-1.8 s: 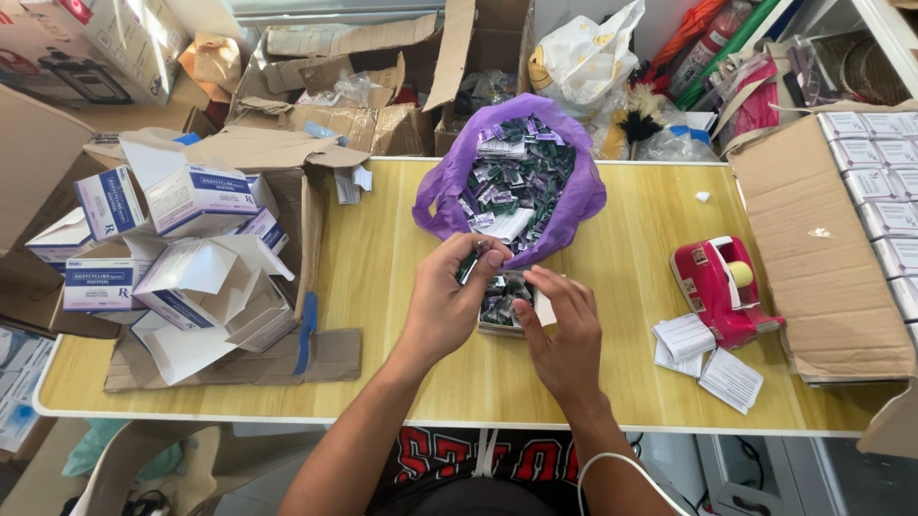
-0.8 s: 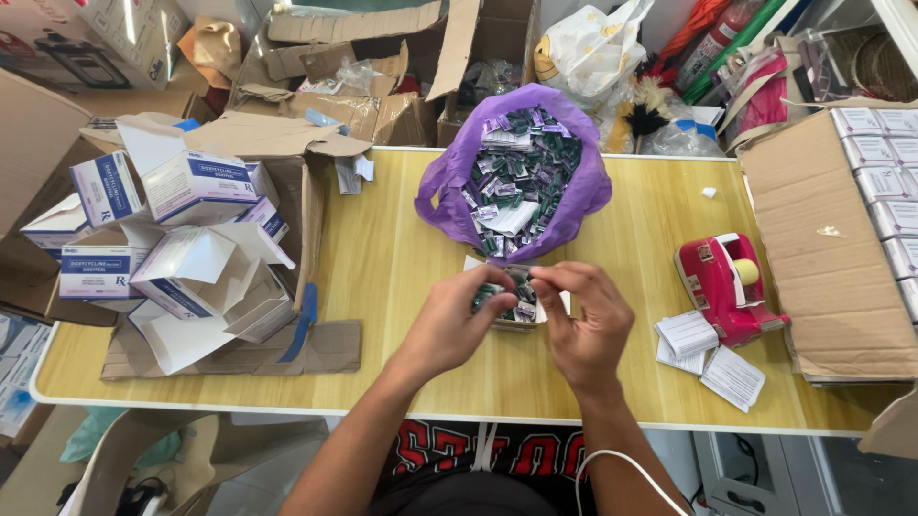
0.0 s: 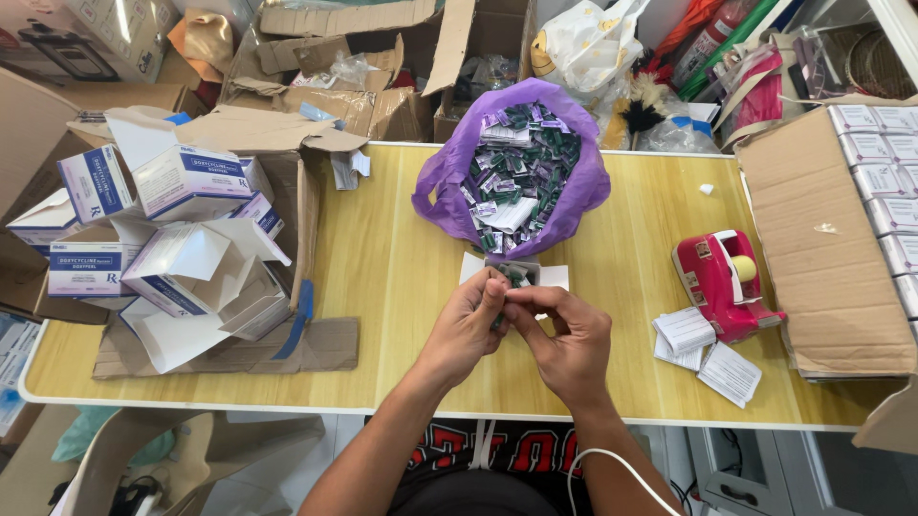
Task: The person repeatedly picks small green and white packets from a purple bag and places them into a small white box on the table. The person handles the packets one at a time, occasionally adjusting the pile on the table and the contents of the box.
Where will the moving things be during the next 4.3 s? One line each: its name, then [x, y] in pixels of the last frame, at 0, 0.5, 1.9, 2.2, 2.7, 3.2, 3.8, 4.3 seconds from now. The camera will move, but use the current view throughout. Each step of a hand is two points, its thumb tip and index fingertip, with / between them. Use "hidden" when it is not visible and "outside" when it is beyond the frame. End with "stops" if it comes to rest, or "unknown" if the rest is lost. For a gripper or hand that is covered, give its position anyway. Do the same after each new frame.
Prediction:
handful of green and white packets: [496, 298] [466, 317] [470, 314] [472, 323] [462, 316] [487, 314] [494, 312] [484, 309]
left hand: [494, 277]/[511, 298] [475, 287]/[488, 289] [500, 304]/[493, 309] [504, 314]/[502, 313] [452, 274]/[463, 286] [464, 291]/[487, 288] [488, 296]/[501, 284] [480, 293]/[497, 281]
right hand: [508, 310]/[513, 292] [525, 294]/[534, 275] [504, 310]/[502, 293] [542, 311]/[545, 299] [475, 343]/[489, 304] [498, 327]/[503, 303] [518, 305]/[525, 301] [543, 298]/[553, 282]

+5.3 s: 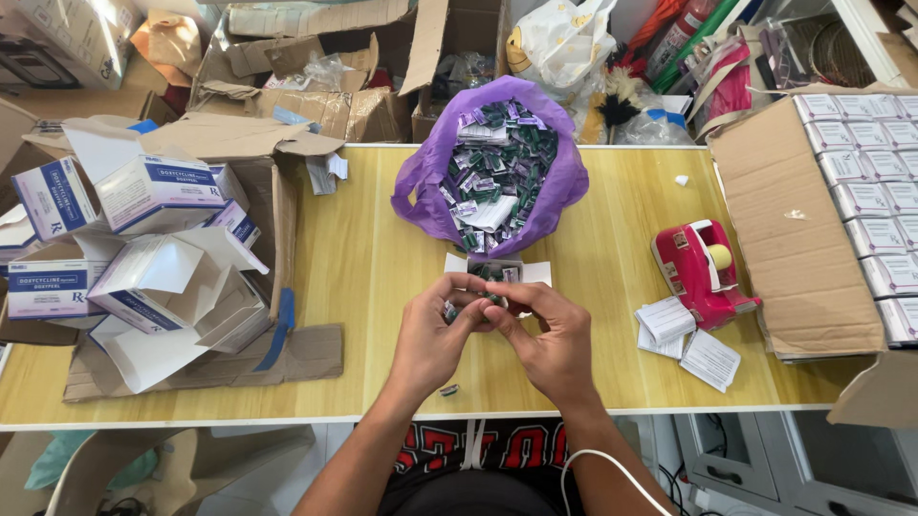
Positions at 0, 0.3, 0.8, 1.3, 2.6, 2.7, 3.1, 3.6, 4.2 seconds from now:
single green and white packet: [449, 390] [449, 390] [449, 390] hidden hidden hidden [469, 358] stops
left hand: [484, 303]/[484, 290] [453, 275]/[463, 278] [473, 292]/[482, 262] [457, 280]/[468, 261] [469, 323]/[475, 302] [460, 347]/[467, 326] [457, 373]/[469, 336] [468, 370]/[470, 342] [470, 370]/[470, 349]
right hand: [486, 314]/[492, 287] [522, 289]/[529, 275] [492, 300]/[503, 285] [455, 330]/[467, 305] [462, 376]/[462, 360] [465, 369]/[470, 358] [464, 365]/[468, 351] [469, 361]/[478, 346] [469, 361]/[481, 346]

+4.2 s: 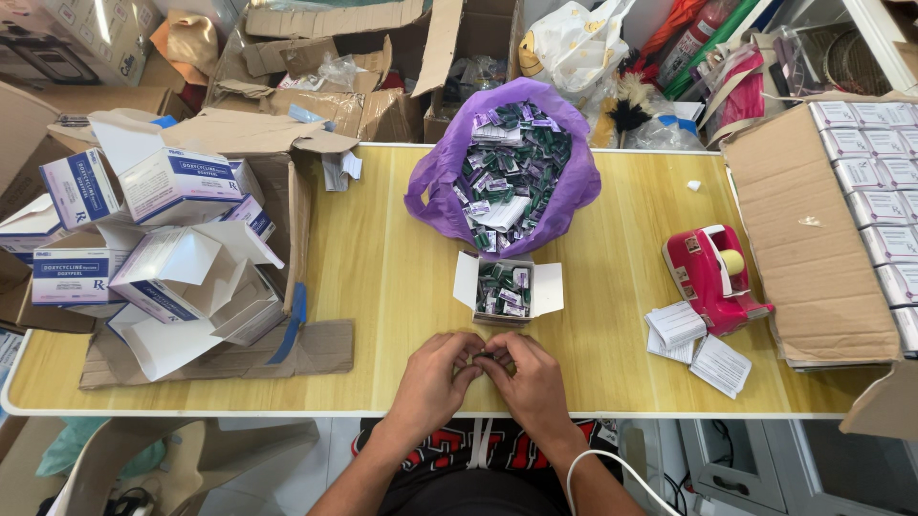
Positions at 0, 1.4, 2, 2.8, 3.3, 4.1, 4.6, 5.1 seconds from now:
purple plastic bag of packets: [506, 168] [506, 168] [506, 168] [506, 168] [506, 168] [556, 170] [648, 170] [626, 173]
left hand: [479, 369]/[479, 348] [474, 350]/[473, 339] [502, 198]/[499, 159] [507, 188]/[502, 150] [501, 171]/[491, 143] [518, 155]/[493, 136] [587, 183]/[541, 135] [514, 333]/[514, 267]
right hand: [477, 360]/[489, 346] [536, 305]/[545, 295] [518, 174]/[536, 128] [514, 184]/[519, 130] [516, 170]/[532, 125] [610, 132]/[614, 134] [694, 136]/[727, 114] [620, 177]/[659, 139]

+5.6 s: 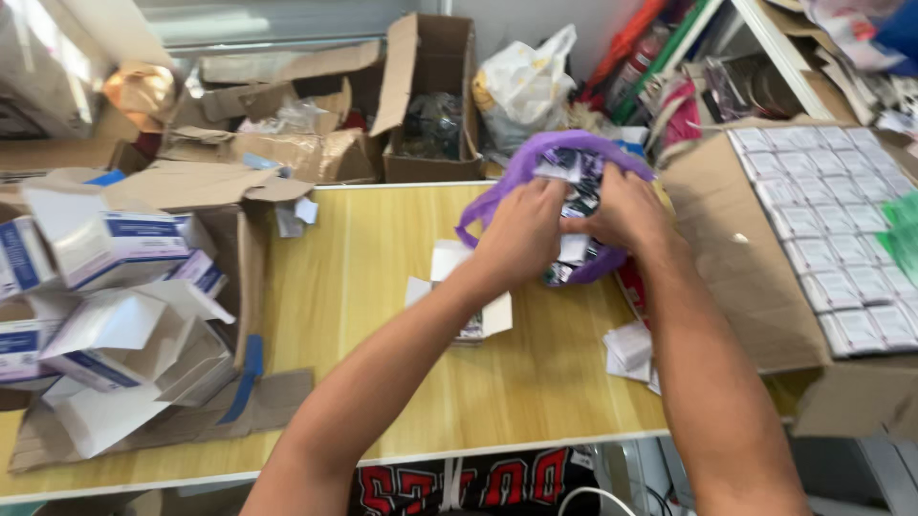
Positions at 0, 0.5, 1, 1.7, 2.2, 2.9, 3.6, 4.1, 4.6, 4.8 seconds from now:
heap of green and white packets: hidden [575, 194] [576, 188] [586, 156] [578, 162] [499, 307] [457, 346] [458, 368] [466, 373] [471, 369]
folded white paper leaflet: hidden hidden hidden hidden hidden hidden [447, 304] [438, 323] stops
left hand: [561, 218]/[565, 193] [558, 236]/[563, 171] [553, 215]/[554, 164] [570, 173]/[566, 149] [560, 183]/[554, 161] [480, 334]/[485, 294] [439, 367]/[438, 321] [438, 379]/[439, 337] [439, 379]/[453, 351] [449, 373]/[456, 342]
right hand: [561, 228]/[612, 162] [568, 233]/[594, 155] [566, 215]/[583, 155] [598, 178]/[591, 136] [589, 183]/[586, 148] [515, 327]/[509, 290] [466, 356]/[458, 320] [467, 373]/[453, 331] [480, 369]/[457, 336] [482, 362]/[471, 329]

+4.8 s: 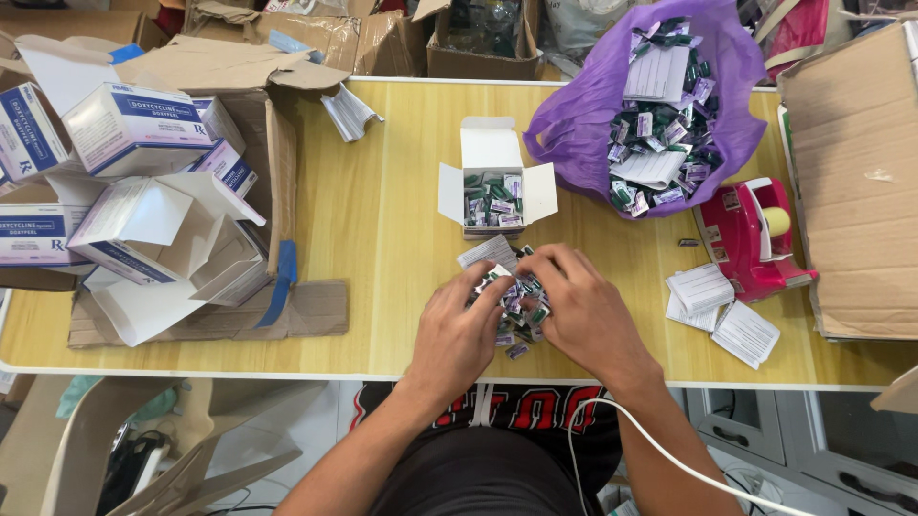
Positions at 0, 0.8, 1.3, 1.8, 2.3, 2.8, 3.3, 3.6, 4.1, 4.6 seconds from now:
handful of green and white packets: hidden hidden hidden hidden hidden [663, 132] [672, 120] [692, 115] [537, 256] [490, 282]
folded white paper leaflet: [486, 255] [487, 263] [682, 131] [728, 101] stops
folded white paper leaflet: [648, 169] [648, 169] [648, 169] [653, 164] [696, 59] [681, 62] stops
left hand: [497, 311]/[508, 279] [472, 286]/[467, 256] [468, 287]/[461, 264] [585, 213]/[595, 194] [650, 163]/[655, 122] [611, 192]/[628, 139] [662, 137]/[649, 105] [656, 135]/[658, 107] [511, 275]/[513, 251] [477, 298]/[489, 259]
right hand: [533, 302]/[525, 265] [507, 264]/[509, 250] [708, 140]/[731, 142] [669, 182]/[673, 153] [681, 103]/[695, 66] [642, 192]/[678, 118] [674, 146]/[680, 98] [685, 132]/[690, 89] [528, 275]/[525, 238] [497, 300]/[496, 265]

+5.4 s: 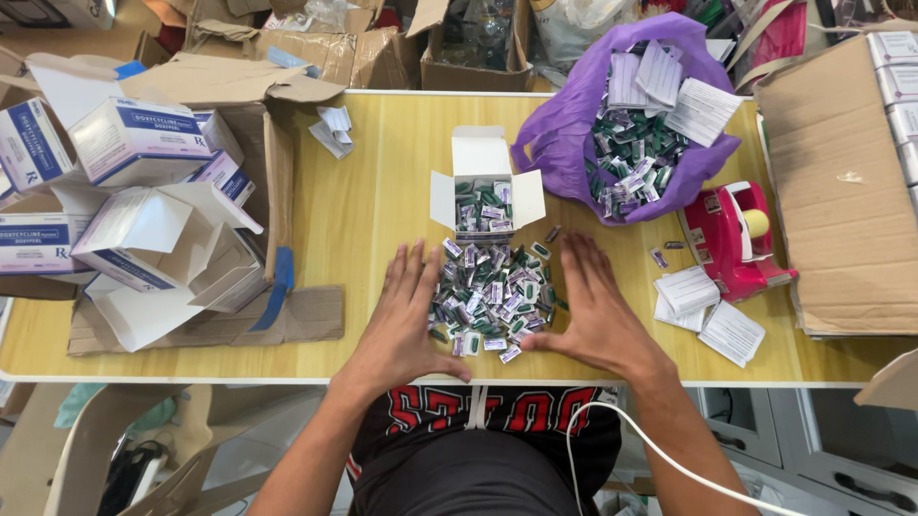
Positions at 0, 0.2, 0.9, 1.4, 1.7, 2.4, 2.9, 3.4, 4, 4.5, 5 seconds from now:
small open white box: [483, 206] [483, 206] [486, 207] [490, 172] [488, 188] [486, 178] stops
single green and white packet: hidden hidden hidden hidden hidden [302, 228] [345, 234] [388, 240] hidden hidden hidden
left hand: [472, 383]/[435, 247] [484, 374]/[429, 251] [501, 301]/[449, 216] [480, 242]/[432, 170] [465, 165]/[452, 140] [455, 155]/[453, 141] [338, 271]/[325, 224] [424, 277]/[438, 237] [464, 250]/[458, 231] [480, 197]/[473, 183] [490, 263]/[488, 229]
right hand: [520, 348]/[569, 234] [504, 362]/[552, 238] [513, 240]/[534, 233] [539, 189]/[550, 174] [517, 178]/[526, 155] [520, 178]/[523, 171] [526, 172]/[530, 163] [509, 211]/[507, 201] [490, 260]/[487, 231] [505, 182]/[508, 168] [500, 257]/[494, 242]

